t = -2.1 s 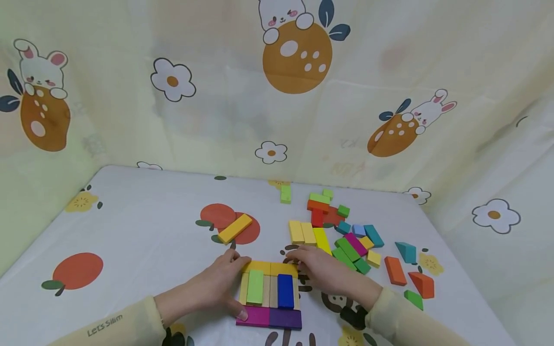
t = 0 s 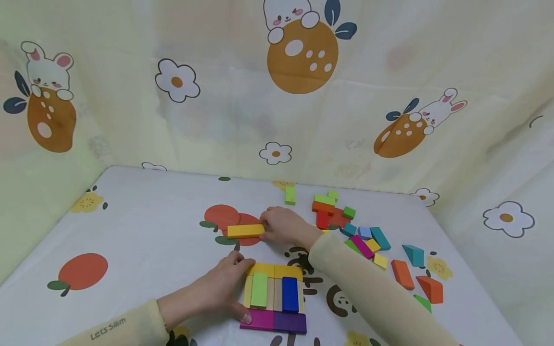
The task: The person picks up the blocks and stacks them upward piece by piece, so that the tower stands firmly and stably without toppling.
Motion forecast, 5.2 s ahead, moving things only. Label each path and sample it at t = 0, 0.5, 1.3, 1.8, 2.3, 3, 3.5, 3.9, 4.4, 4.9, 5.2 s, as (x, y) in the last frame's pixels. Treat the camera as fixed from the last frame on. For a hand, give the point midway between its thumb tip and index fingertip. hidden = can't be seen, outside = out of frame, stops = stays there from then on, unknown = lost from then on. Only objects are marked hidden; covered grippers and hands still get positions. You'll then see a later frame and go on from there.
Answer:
long orange-yellow block: (246, 231) (268, 241) (277, 276) stops
right hand: (271, 229) (295, 243) (303, 276) (302, 277) (303, 278) (302, 278) (325, 252) (341, 240) (336, 250) stops

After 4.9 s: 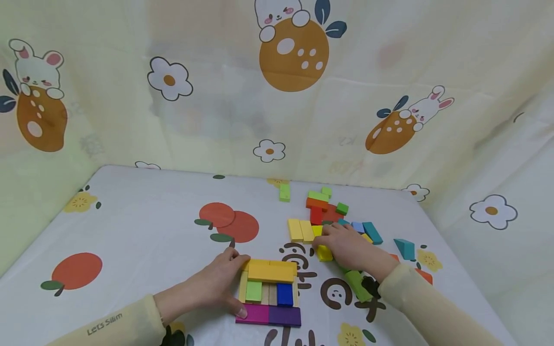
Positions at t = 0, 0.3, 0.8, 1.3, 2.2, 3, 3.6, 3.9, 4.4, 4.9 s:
long bright yellow block: (322, 244) (322, 245) (311, 261) (315, 260) (317, 266) (319, 263) (282, 280) (271, 287) stops
right hand: (331, 249) (330, 249) (318, 260) (328, 252) (339, 271) (342, 266) (310, 281) (299, 288) (298, 288) (296, 282)

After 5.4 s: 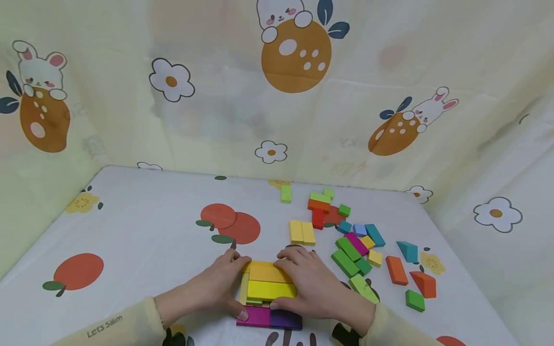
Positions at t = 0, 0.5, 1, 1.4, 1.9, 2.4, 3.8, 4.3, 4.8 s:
pale yellow block: (308, 233) (308, 233) (308, 233) (308, 233) (308, 232) (314, 250) (267, 278) stops
right hand: (281, 280) (281, 280) (281, 279) (300, 249) (316, 233) (324, 250) (279, 276) (279, 277) unknown

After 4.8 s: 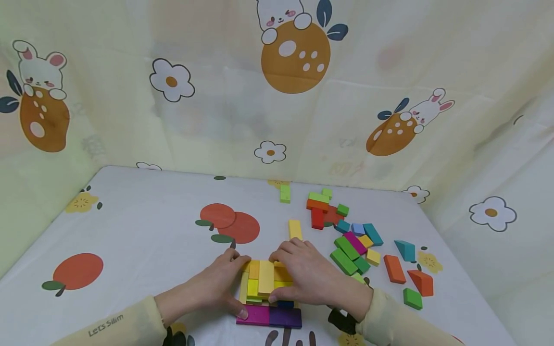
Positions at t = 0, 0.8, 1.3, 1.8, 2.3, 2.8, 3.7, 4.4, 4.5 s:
pale yellow block: (295, 229) (295, 229) (296, 234) (300, 242) (292, 261) (283, 278) stops

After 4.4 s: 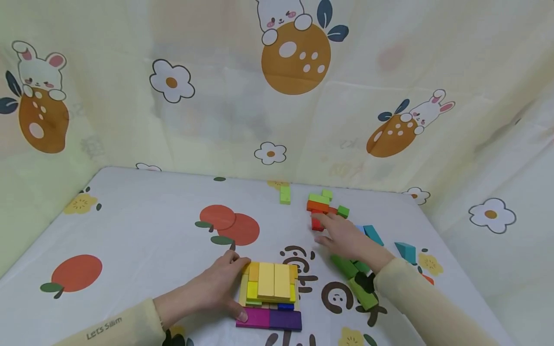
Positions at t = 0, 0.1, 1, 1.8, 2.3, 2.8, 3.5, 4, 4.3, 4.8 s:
red rectangular block: (317, 223) (317, 222) (309, 240) stops
right hand: (320, 227) (322, 224) (317, 239) (325, 240) (325, 241) (299, 268) (293, 279) (294, 276) (308, 255) (312, 249)

